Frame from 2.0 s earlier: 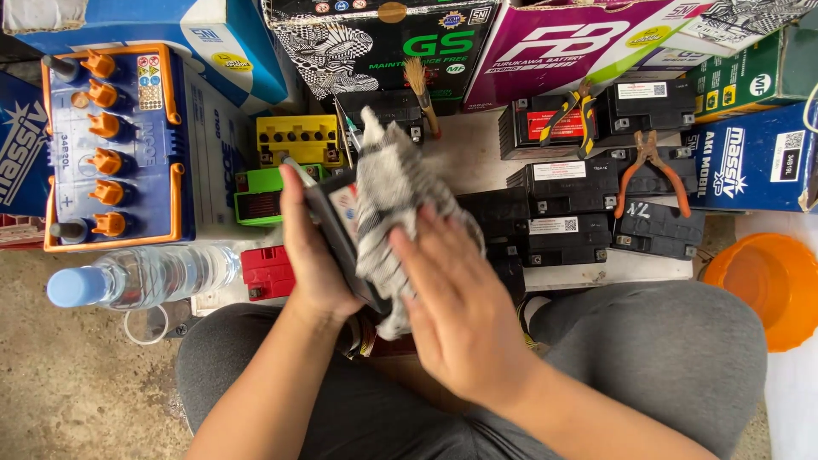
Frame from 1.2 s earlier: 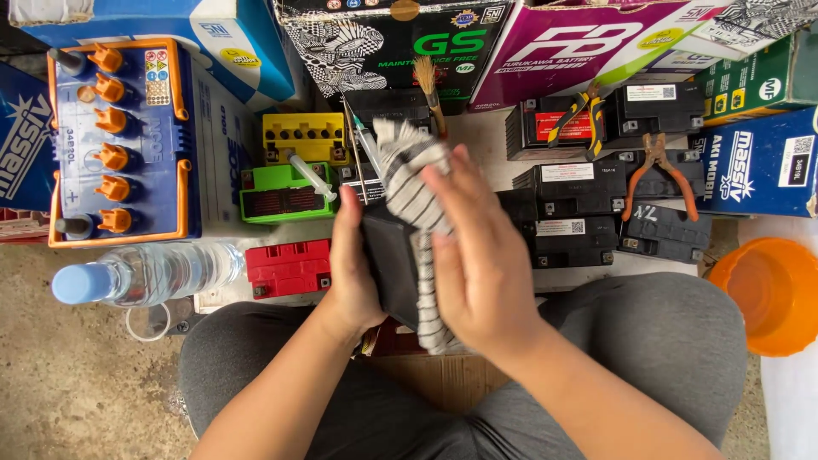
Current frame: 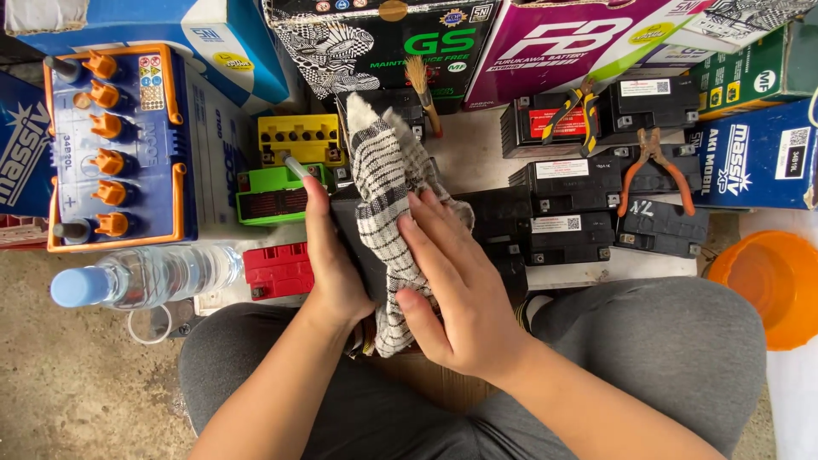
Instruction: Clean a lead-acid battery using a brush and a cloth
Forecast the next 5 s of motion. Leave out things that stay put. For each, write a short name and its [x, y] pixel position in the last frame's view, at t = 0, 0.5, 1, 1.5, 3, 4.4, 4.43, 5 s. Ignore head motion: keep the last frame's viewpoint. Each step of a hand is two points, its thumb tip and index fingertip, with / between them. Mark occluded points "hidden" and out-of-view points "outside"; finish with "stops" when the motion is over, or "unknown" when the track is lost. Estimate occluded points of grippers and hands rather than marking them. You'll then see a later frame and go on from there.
small black battery with red and white labels: [364, 253] [446, 287] [330, 226] [333, 236] [359, 242] [414, 278] [419, 278] [365, 251]
black and white checked cloth: [394, 211] [498, 214] [384, 225] [549, 214] [435, 266] [464, 219] [466, 218] [432, 252]
left hand: [308, 182]/[396, 152] [405, 230]/[475, 208] [250, 176]/[358, 143] [261, 174]/[380, 141] [277, 176]/[399, 147] [339, 195]/[443, 196] [340, 194]/[440, 196] [280, 174]/[399, 155]
right hand: [403, 289]/[404, 222] [542, 143]/[538, 100] [416, 286]/[399, 262] [669, 197]/[664, 153] [446, 300]/[432, 276] [469, 207]/[461, 185] [471, 203]/[461, 182] [435, 275]/[421, 257]

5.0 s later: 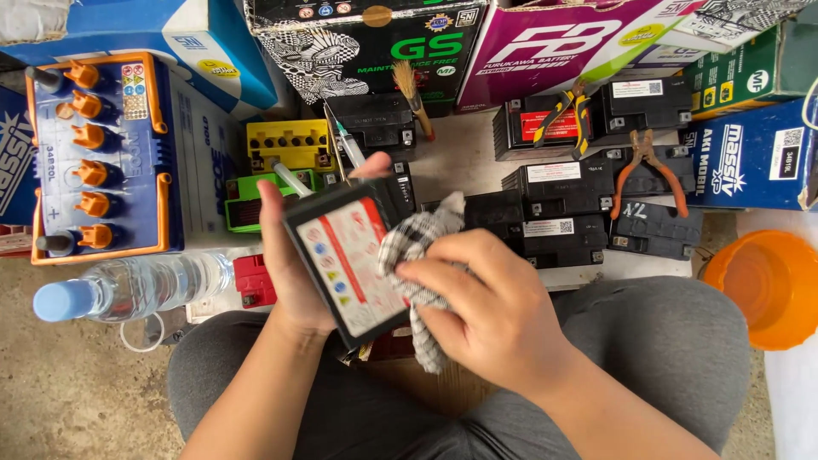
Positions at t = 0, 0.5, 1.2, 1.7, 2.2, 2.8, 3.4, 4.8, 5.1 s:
small black battery with red and white labels: [351, 262] [352, 256] [367, 264] [370, 282] [316, 240] [381, 274] [307, 244] [392, 277] [339, 229]
black and white checked cloth: [419, 262] [416, 246] [421, 235] [425, 240] [404, 279] [430, 230] [441, 341] [452, 239] [439, 324]
left hand: [262, 186]/[385, 164] [266, 190]/[386, 164] [277, 198]/[389, 167] [278, 210]/[402, 181] [226, 186]/[349, 145] [303, 199]/[412, 205] [299, 185]/[360, 154] [321, 198]/[425, 193] [260, 182]/[368, 146]
right hand: [423, 285]/[408, 267] [420, 277]/[410, 250] [420, 240]/[412, 212] [432, 243]/[425, 220] [413, 308]/[393, 289] [432, 227]/[423, 200] [455, 348]/[431, 323] [453, 229]/[441, 200] [442, 334]/[415, 311]

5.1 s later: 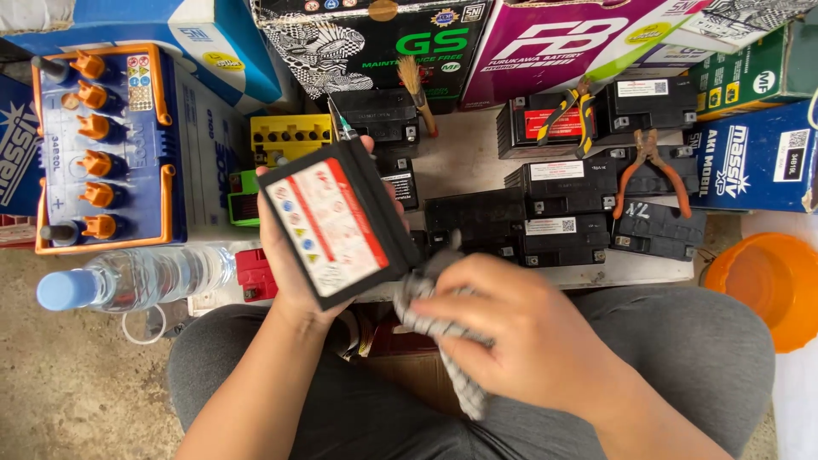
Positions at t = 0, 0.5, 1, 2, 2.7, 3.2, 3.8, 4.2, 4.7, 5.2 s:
small black battery with red and white labels: [339, 224] [333, 237] [381, 225] [394, 246] [399, 238] [382, 219] [378, 219] [399, 242] [404, 246] [405, 248]
black and white checked cloth: [437, 319] [410, 307] [425, 321] [482, 222] [453, 227] [433, 245] [426, 258] [461, 228] [468, 222] [476, 223]
left hand: [260, 176]/[368, 141] [317, 191]/[378, 143] [283, 171]/[384, 136] [305, 185]/[402, 148] [336, 186]/[418, 183] [319, 178]/[389, 169] [311, 179]/[396, 170] [334, 186]/[412, 157] [353, 187]/[427, 168] [355, 189]/[430, 175]
right hand: [441, 329]/[414, 307] [428, 266]/[420, 218] [425, 269]/[422, 208] [485, 240]/[485, 184] [447, 262]/[431, 225] [436, 283]/[416, 257] [436, 308]/[412, 270] [453, 246]/[442, 205] [460, 229]/[452, 193] [465, 224]/[457, 192]

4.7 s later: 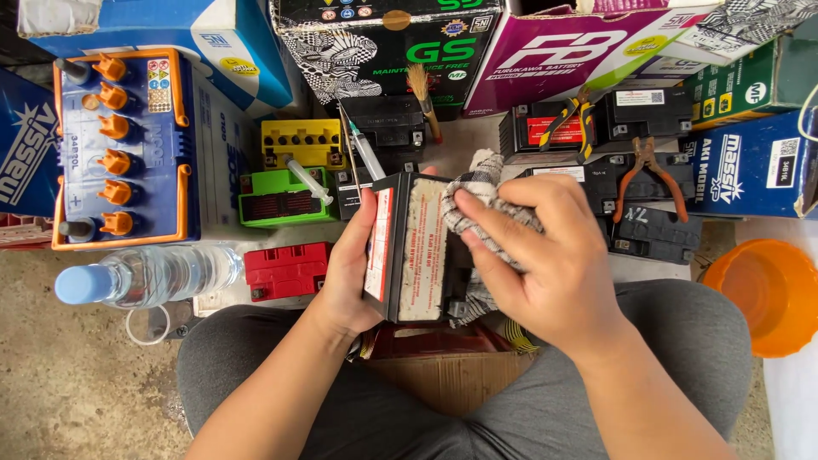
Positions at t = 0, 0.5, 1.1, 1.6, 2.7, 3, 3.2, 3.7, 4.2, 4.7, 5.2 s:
small black battery with red and white labels: [415, 247] [416, 249] [418, 242] [420, 252] [507, 205] [481, 216] [481, 220] [488, 231] stops
black and white checked cloth: [479, 224] [487, 224] [479, 229] [542, 245] [541, 243] [541, 243] [541, 243] [559, 256] [635, 196] [625, 176] [497, 229]
left hand: [368, 189]/[438, 173] [369, 191]/[441, 179] [364, 192]/[441, 204] [372, 187]/[450, 174] [463, 280]/[439, 146] [474, 290]/[456, 143] [480, 292]/[461, 148] [486, 294]/[466, 165] [489, 295]/[462, 167] [492, 296]/[463, 169] [485, 288]/[463, 167]
right hand: [472, 230]/[465, 194] [478, 225]/[470, 193] [468, 249]/[459, 214] [497, 322]/[536, 164] [495, 265]/[561, 154] [474, 288]/[519, 161] [482, 287]/[515, 164] [553, 279]/[538, 214] [684, 150]/[731, 116] [614, 205]/[749, 127] [500, 260]/[501, 209]

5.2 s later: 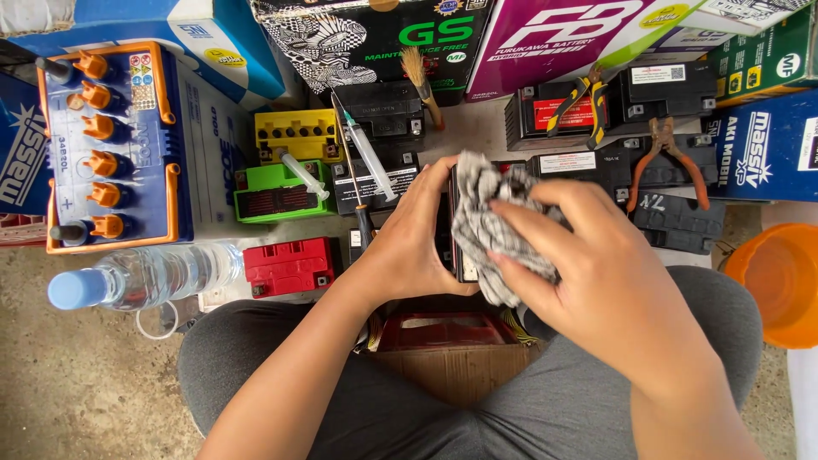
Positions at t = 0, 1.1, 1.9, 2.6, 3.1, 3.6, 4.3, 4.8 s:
black and white checked cloth: [496, 227] [510, 148] [499, 186] [502, 204] [483, 189] [504, 222] [535, 218] [544, 246]
right hand: [501, 259]/[501, 204] [513, 141]/[526, 101] [488, 172]/[492, 139] [493, 190]/[506, 155] [478, 168]/[486, 136] [484, 230]/[487, 186] [513, 220]/[520, 183] [526, 247]/[522, 214]

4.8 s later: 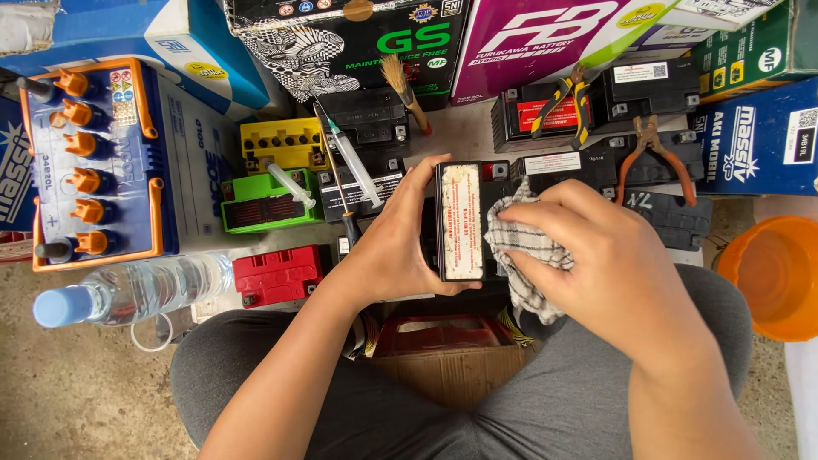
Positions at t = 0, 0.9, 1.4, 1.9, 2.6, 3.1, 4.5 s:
black and white checked cloth: [527, 249] [521, 210] [525, 203] [528, 206] [554, 189] [525, 198] [499, 252]
right hand: [511, 250]/[505, 218] [501, 188]/[523, 170] [509, 174]/[532, 156] [511, 177]/[540, 162] [540, 159]/[570, 142] [505, 173]/[534, 157] [481, 264]/[480, 220]

